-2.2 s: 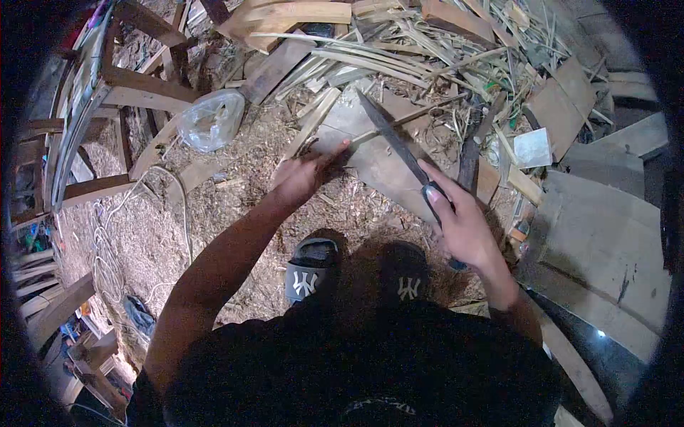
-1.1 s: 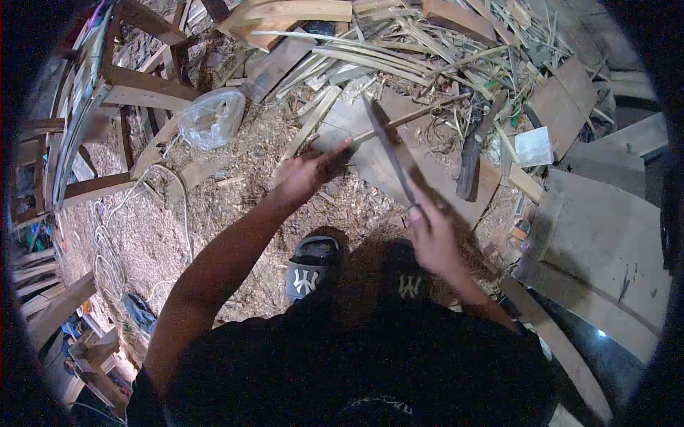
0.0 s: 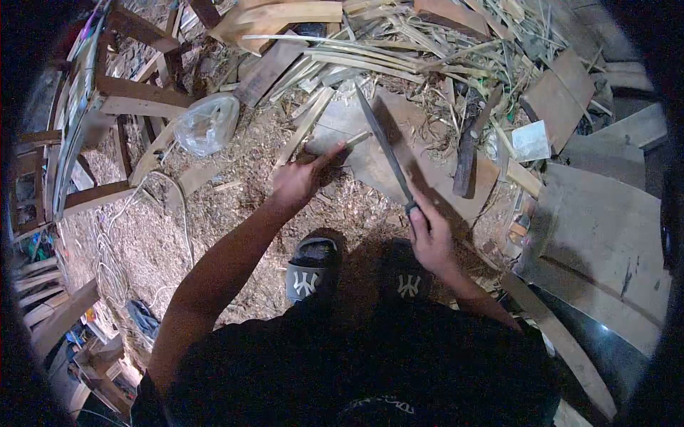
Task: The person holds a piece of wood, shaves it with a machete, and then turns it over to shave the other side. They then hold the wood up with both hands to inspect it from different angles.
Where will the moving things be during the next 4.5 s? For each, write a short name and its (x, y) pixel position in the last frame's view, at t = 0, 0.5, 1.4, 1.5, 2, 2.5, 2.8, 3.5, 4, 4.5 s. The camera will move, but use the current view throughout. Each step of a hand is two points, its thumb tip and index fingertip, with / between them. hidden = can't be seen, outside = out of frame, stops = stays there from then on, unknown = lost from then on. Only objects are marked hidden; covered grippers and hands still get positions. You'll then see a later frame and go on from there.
machete with black handle: (394, 164) (400, 163) (383, 165) (394, 149) (397, 149) (404, 141) (385, 166) (442, 147) (475, 129) (478, 129)
shaved wooden strip: (333, 153) (331, 154) (326, 151) (326, 151) (326, 152) (326, 153) (323, 154) (314, 144) (300, 128) (308, 119)
pale flat wooden strip: (308, 123) (308, 123) (308, 123) (308, 123) (308, 123) (308, 123) (308, 123) (308, 123) (308, 123) (312, 104)
left hand: (335, 170)/(342, 141) (325, 166)/(334, 140) (305, 168)/(329, 138) (308, 167)/(331, 137) (306, 169)/(328, 139) (320, 168)/(332, 141) (318, 169)/(331, 141) (318, 140)/(325, 145) (302, 131)/(298, 114) (307, 126)/(304, 110)
right hand: (416, 207)/(412, 183) (416, 205)/(414, 180) (405, 208)/(401, 180) (414, 209)/(410, 183) (414, 219)/(408, 192) (419, 215)/(417, 188) (402, 217)/(403, 186) (445, 193)/(451, 170) (484, 176)/(493, 158) (480, 178)/(491, 156)

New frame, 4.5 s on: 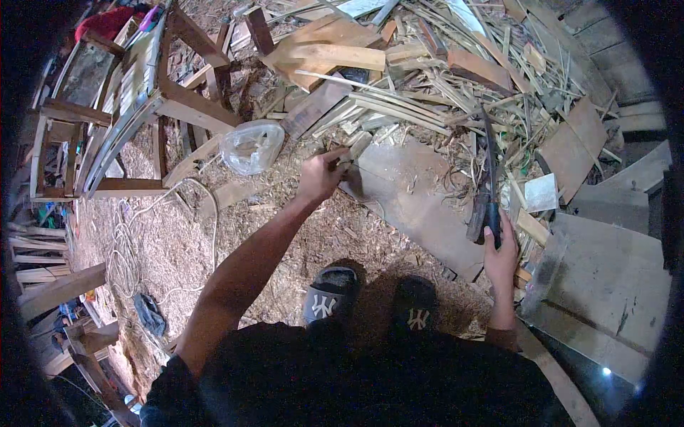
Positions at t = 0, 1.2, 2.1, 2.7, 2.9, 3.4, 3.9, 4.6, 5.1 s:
machete with black handle: (493, 184) (498, 220) stops
shaved wooden strip: (346, 159) (321, 163) (349, 131) (356, 100) (362, 100) (366, 94) (346, 98) stops
pale flat wooden strip: (356, 148) (316, 158) (330, 130) (334, 101) (340, 100) (351, 94) (332, 96) stops
left hand: (345, 165)/(344, 150) (302, 184)/(303, 171) (284, 151)/(293, 125) (256, 103)/(286, 97) (266, 104)/(290, 93) (258, 106)/(278, 89) (236, 105)/(255, 89) (232, 106)/(252, 92) (234, 106)/(256, 95)
right hand: (491, 226)/(502, 207) (526, 213)/(537, 186) (411, 136)/(400, 90) (469, 93)/(453, 77) (475, 93)/(459, 74) (489, 88)/(464, 69) (463, 114)/(445, 80) (468, 116)/(476, 88) (473, 116)/(486, 104)

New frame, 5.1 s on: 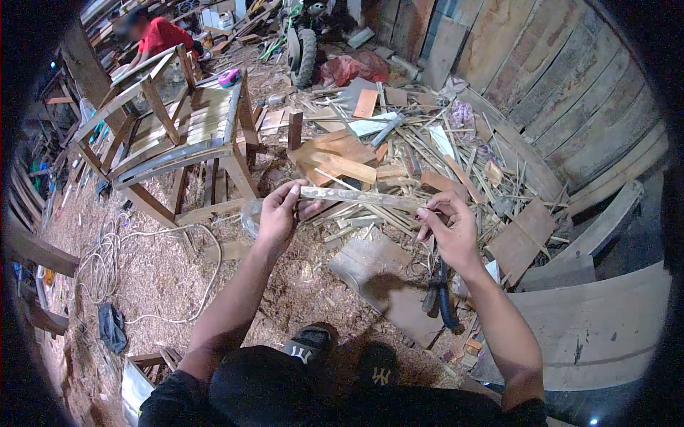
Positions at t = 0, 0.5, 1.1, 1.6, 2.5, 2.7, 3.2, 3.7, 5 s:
machete with black handle: (442, 273) (442, 273) (442, 273) (442, 273) (442, 273) (442, 273) (445, 262) (443, 254) (397, 262)
shaved wooden strip: (361, 197) (359, 198) (359, 200) (356, 200) (373, 234) (376, 240) (334, 250) (330, 260) (326, 263)
pale flat wooden strip: (359, 194) (357, 197) (356, 200) (353, 202) (298, 223) stops
left hand: (294, 182)/(305, 180) (295, 182)/(307, 179) (300, 187)/(305, 187) (291, 187)/(294, 186) (327, 234)/(327, 225) (344, 253)/(346, 251) (315, 259)/(320, 253) (307, 270)/(316, 264) (307, 278)/(317, 261)
right hand: (422, 210)/(428, 204) (420, 212)/(427, 211) (415, 207)/(415, 201) (415, 197)/(414, 197) (413, 214)/(410, 218) (411, 222)/(406, 224) (444, 275)/(457, 267) (441, 279)/(448, 268) (394, 305)/(396, 286)

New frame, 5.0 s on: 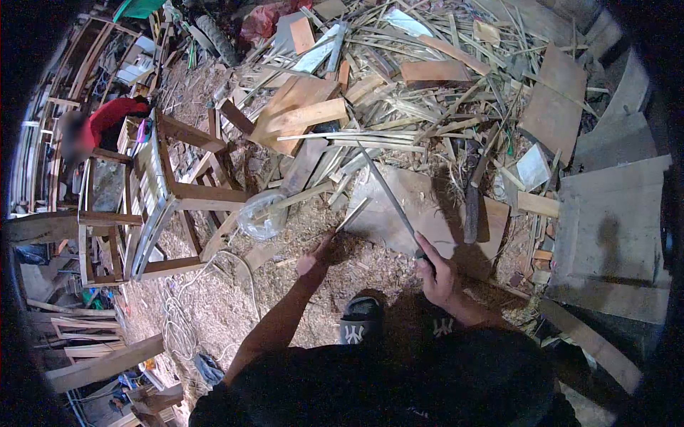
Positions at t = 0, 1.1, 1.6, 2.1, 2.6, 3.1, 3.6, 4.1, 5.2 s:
machete with black handle: (399, 211) (394, 231) (396, 227) (391, 221) (390, 231) (391, 221) (395, 228) (390, 232) (381, 233)
left hand: (331, 251)/(332, 229) (327, 252)/(325, 231) (324, 253)/(329, 230) (326, 251)/(327, 231) (324, 252)/(329, 230) (325, 252)/(327, 231) (326, 243)/(326, 232) (322, 246)/(321, 241) (330, 240)/(324, 254)
right hand: (420, 259)/(416, 234) (412, 260)/(408, 237) (417, 258)/(412, 231) (415, 260)/(411, 233) (415, 260)/(409, 235) (416, 259)/(412, 234) (418, 261)/(416, 236) (413, 259)/(410, 236) (407, 260)/(401, 237)

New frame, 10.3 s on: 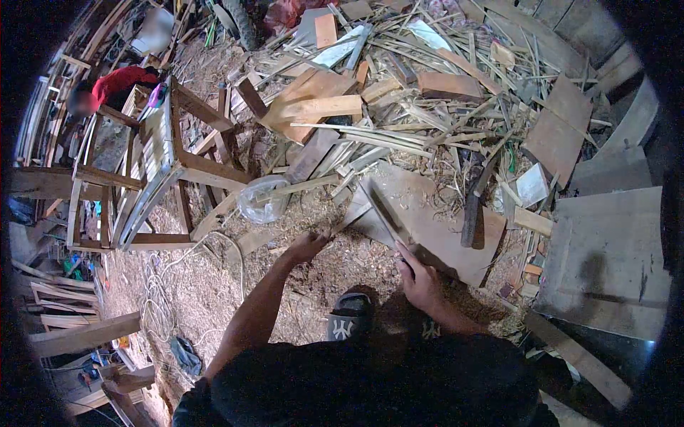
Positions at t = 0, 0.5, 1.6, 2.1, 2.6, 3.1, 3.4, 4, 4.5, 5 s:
left hand: (329, 233)/(317, 247) (324, 237)/(322, 235) (323, 238)/(323, 237) (324, 240)/(324, 237) stops
right hand: (403, 264)/(400, 245) (406, 256)/(405, 233) (397, 252)/(396, 227) (400, 252)/(397, 228) (401, 259)/(398, 238) (399, 259)/(398, 236) (399, 260)/(396, 240) (402, 258)/(398, 236) (403, 258)/(401, 235) (400, 264)/(397, 243)

